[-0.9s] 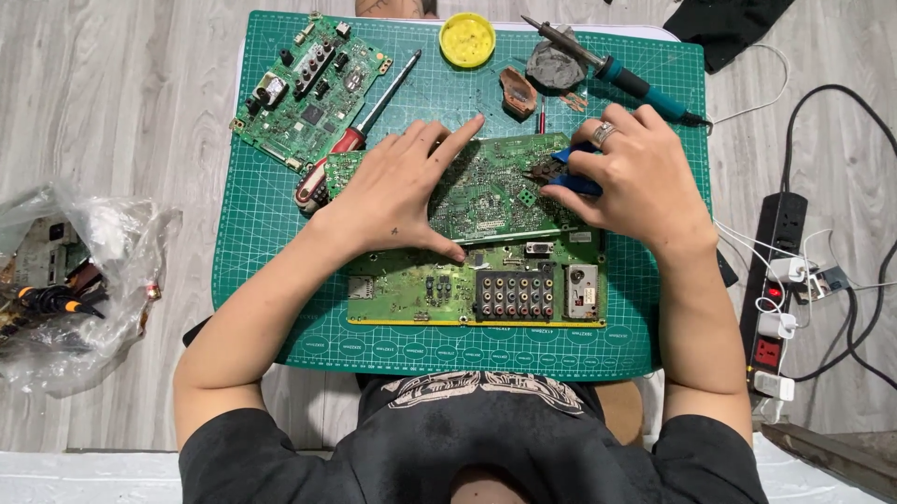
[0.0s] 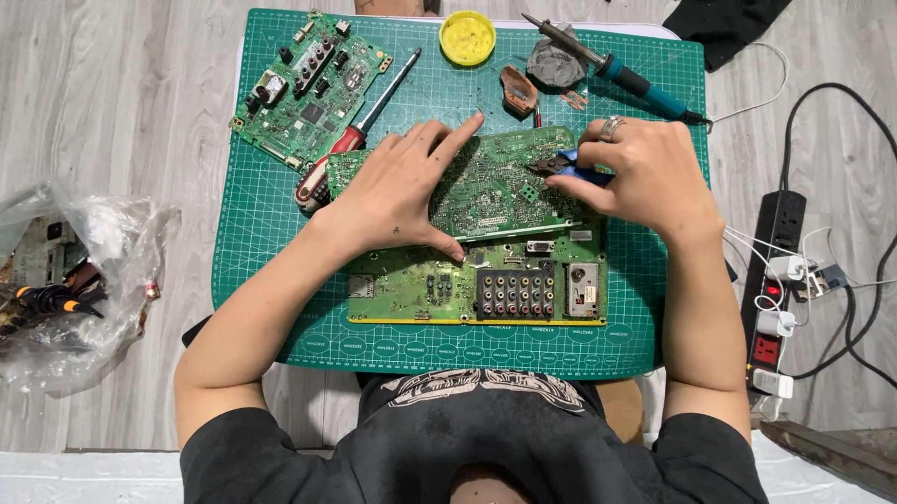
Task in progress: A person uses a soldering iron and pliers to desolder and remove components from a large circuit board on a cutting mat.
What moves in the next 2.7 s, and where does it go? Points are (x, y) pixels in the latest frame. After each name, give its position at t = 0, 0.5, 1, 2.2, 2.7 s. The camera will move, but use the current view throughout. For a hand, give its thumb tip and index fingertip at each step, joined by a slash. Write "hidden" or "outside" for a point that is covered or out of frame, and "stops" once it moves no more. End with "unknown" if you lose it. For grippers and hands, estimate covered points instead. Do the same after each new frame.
blue-handled cutting pliers: (572, 167) (576, 164) (604, 149) (578, 155) (576, 163)
right hand: (553, 172)/(591, 175) (565, 165)/(603, 173) (586, 154)/(619, 153) (560, 173)/(594, 160) (562, 175)/(593, 164)

